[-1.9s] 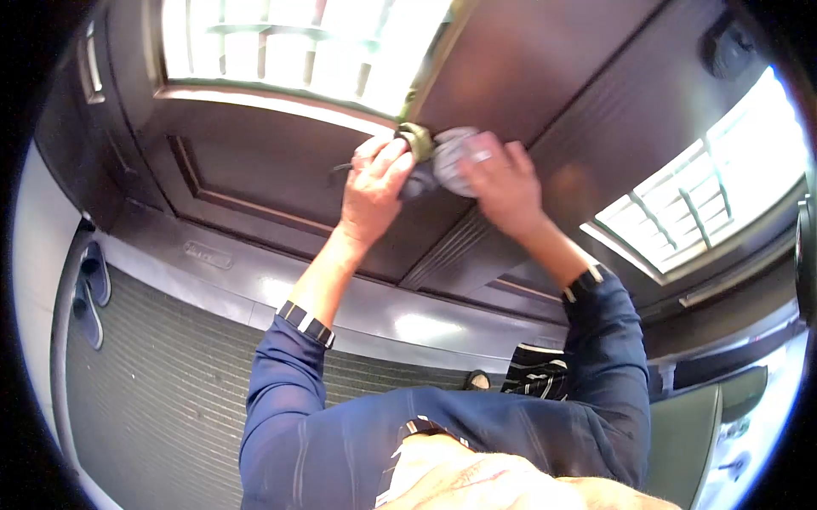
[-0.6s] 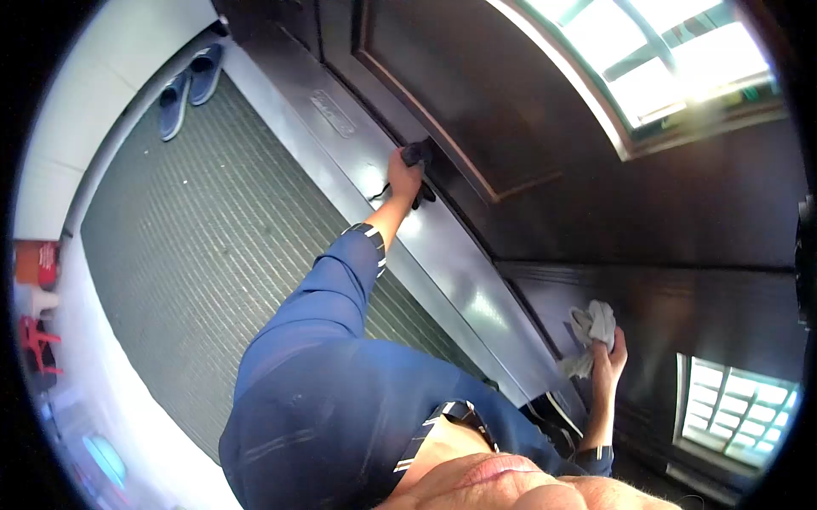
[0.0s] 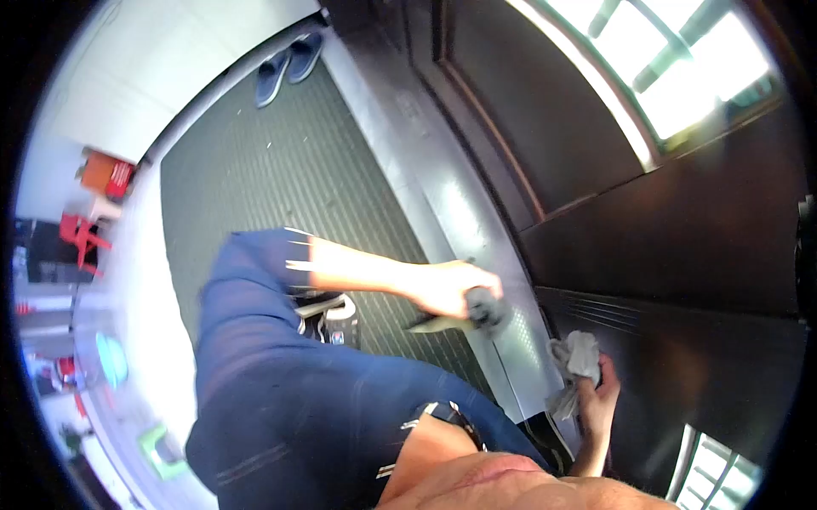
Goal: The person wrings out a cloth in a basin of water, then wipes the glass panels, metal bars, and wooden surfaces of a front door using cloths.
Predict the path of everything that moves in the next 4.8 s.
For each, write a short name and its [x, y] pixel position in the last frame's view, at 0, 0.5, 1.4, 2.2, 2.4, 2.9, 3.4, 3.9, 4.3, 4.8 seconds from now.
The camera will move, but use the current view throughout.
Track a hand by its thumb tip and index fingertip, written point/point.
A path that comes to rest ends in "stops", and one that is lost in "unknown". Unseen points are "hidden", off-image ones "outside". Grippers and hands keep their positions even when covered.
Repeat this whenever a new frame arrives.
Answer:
dark gray cloth: [483, 309] [432, 327] [314, 397] [219, 88] [226, 100] [204, 139] [268, 93] [276, 88] [279, 73] [282, 48]
light gray cloth: [574, 363] [497, 366] [551, 301] hidden hidden outside [391, 33] [409, 71] outside hidden
left hand: [474, 316]/[496, 298] [427, 313]/[431, 308] [300, 408]/[314, 383] [215, 93]/[219, 86] [222, 101]/[229, 98] [199, 143]/[206, 137] [260, 95]/[261, 97] [270, 91]/[272, 88] [277, 69]/[277, 78] [281, 45]/[284, 51]
right hand: [582, 378]/[587, 356] [517, 377]/[510, 352] [567, 282]/[565, 280] unknown

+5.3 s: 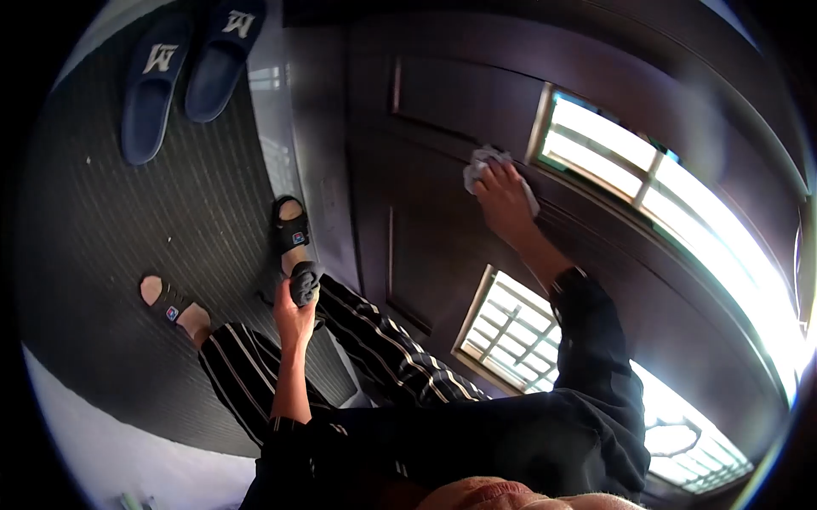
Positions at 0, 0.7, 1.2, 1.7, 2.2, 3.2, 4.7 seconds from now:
dark gray cloth: [304, 283] [291, 282] [292, 284] [301, 279] [301, 279] [317, 277] [288, 275]
light gray cloth: [490, 171] [363, 96] [355, 76] [513, 72] [745, 122] [712, 279] outside
left hand: [315, 290]/[298, 278] [302, 289]/[286, 283] [298, 295]/[286, 286] [312, 286]/[295, 279] [311, 288]/[292, 271] [325, 286]/[306, 269] [291, 283]/[280, 273]
right hand: [484, 194]/[478, 181] [359, 109]/[356, 104] [350, 90]/[347, 82] [510, 104]/[503, 94] [729, 144]/[742, 113] [703, 295]/[711, 283] unknown

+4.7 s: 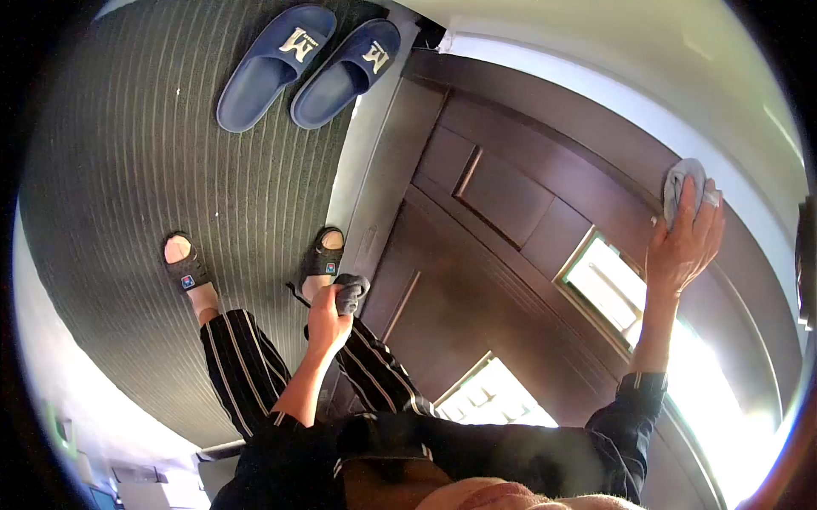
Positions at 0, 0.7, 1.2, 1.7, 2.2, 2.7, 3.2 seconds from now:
dark gray cloth: [350, 293] [333, 289] [343, 290] [349, 289] [348, 289] [332, 285] [337, 287]
light gray cloth: [684, 189] [407, 63] [445, 154] [430, 101] [434, 60] [426, 68] [479, 142]
left hand: [349, 301]/[344, 290] [334, 300]/[325, 288] [345, 299]/[337, 288] [354, 298]/[342, 287] [351, 297]/[340, 287] [335, 294]/[325, 284] [344, 293]/[331, 285]
right hand: [673, 210]/[682, 171] [412, 73]/[412, 68] [451, 147]/[456, 137] [438, 103]/[443, 97] [439, 72]/[439, 63] [432, 76]/[430, 65] [485, 135]/[491, 129]

